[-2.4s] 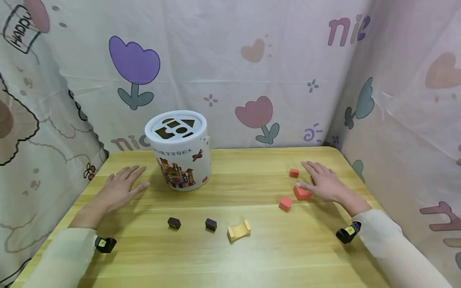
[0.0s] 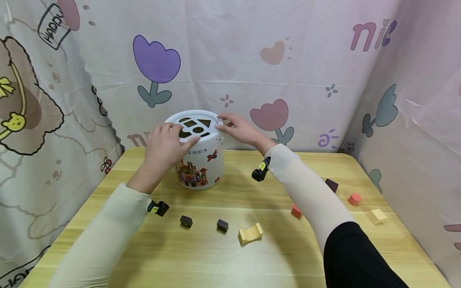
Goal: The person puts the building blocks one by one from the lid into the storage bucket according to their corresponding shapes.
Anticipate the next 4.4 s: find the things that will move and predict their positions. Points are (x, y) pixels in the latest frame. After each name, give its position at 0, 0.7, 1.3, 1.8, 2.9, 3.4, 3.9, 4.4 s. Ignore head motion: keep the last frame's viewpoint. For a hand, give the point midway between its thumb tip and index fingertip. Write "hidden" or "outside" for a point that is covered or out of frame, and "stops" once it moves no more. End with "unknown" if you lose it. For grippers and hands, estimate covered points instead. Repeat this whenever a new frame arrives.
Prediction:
white shape-sorter bucket with lid: (196, 151) (201, 153) (213, 158) (229, 160) (254, 166) stops
left hand: (182, 133) (184, 140) (194, 144) (208, 144) (234, 145) (232, 138) stops
right hand: (212, 121) (216, 126) (232, 138) (247, 145) (277, 153) (277, 153) (287, 151) (309, 159)

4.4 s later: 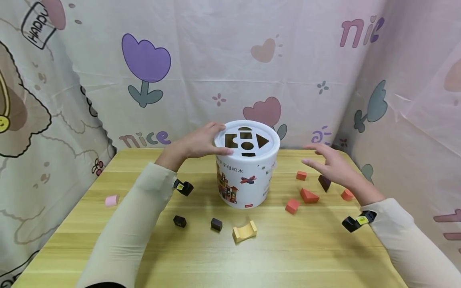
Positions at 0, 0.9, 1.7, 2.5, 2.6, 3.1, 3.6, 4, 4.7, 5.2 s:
dark brown triangular block: (325, 183) (325, 183) (325, 182) (315, 166) (313, 164) (299, 145) (281, 125) (267, 127) (260, 138) hidden
right hand: (301, 155) (322, 178) (321, 183) (314, 166) (312, 163) (298, 145) (279, 125) (263, 126) (253, 138) (259, 135)

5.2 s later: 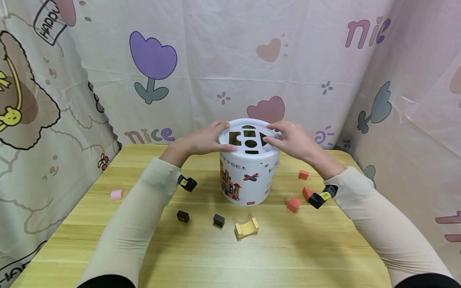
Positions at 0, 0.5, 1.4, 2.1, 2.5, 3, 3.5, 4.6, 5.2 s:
light wooden cube block: hidden hidden (370, 212) (370, 212) (370, 212) (373, 211) (370, 211) (339, 182) (323, 159)
right hand: (263, 134) (284, 139) (328, 174) (356, 199) (361, 209) (367, 210) (363, 210) (335, 182) (317, 158)

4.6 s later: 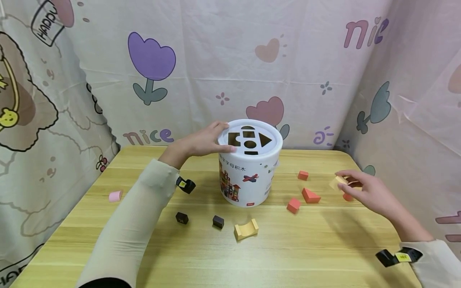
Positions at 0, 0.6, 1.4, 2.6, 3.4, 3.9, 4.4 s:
light wooden cube block: (339, 182) (323, 159) (285, 136) (250, 132) hidden hidden hidden
right hand: (335, 182) (317, 158) (277, 133) (242, 131) (260, 129) (283, 134) (300, 152)

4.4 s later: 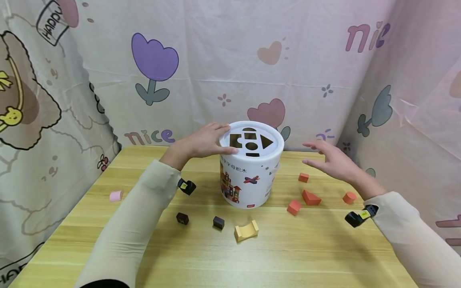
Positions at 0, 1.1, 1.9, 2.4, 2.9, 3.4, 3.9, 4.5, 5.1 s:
red cylinder block: (349, 198) hidden (350, 199) (342, 192) (330, 179) (316, 164) (300, 146) (272, 138) (255, 140)
right hand: (301, 154) (332, 188) (348, 199) (339, 192) (327, 179) (311, 164) (293, 145) (264, 137) (247, 141)

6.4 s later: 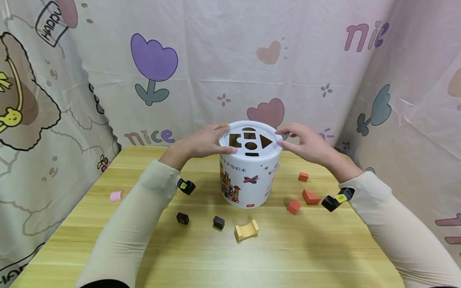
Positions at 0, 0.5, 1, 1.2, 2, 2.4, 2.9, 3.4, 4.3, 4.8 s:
red triangular block: (310, 197) (310, 197) (310, 197) (310, 197) (311, 197) (308, 196) (308, 195) (310, 194) (309, 172) (303, 154)
right hand: (274, 140) (295, 150) (305, 170) (306, 181) (306, 199) (307, 198) (302, 197) (302, 196) (302, 175) (297, 155)

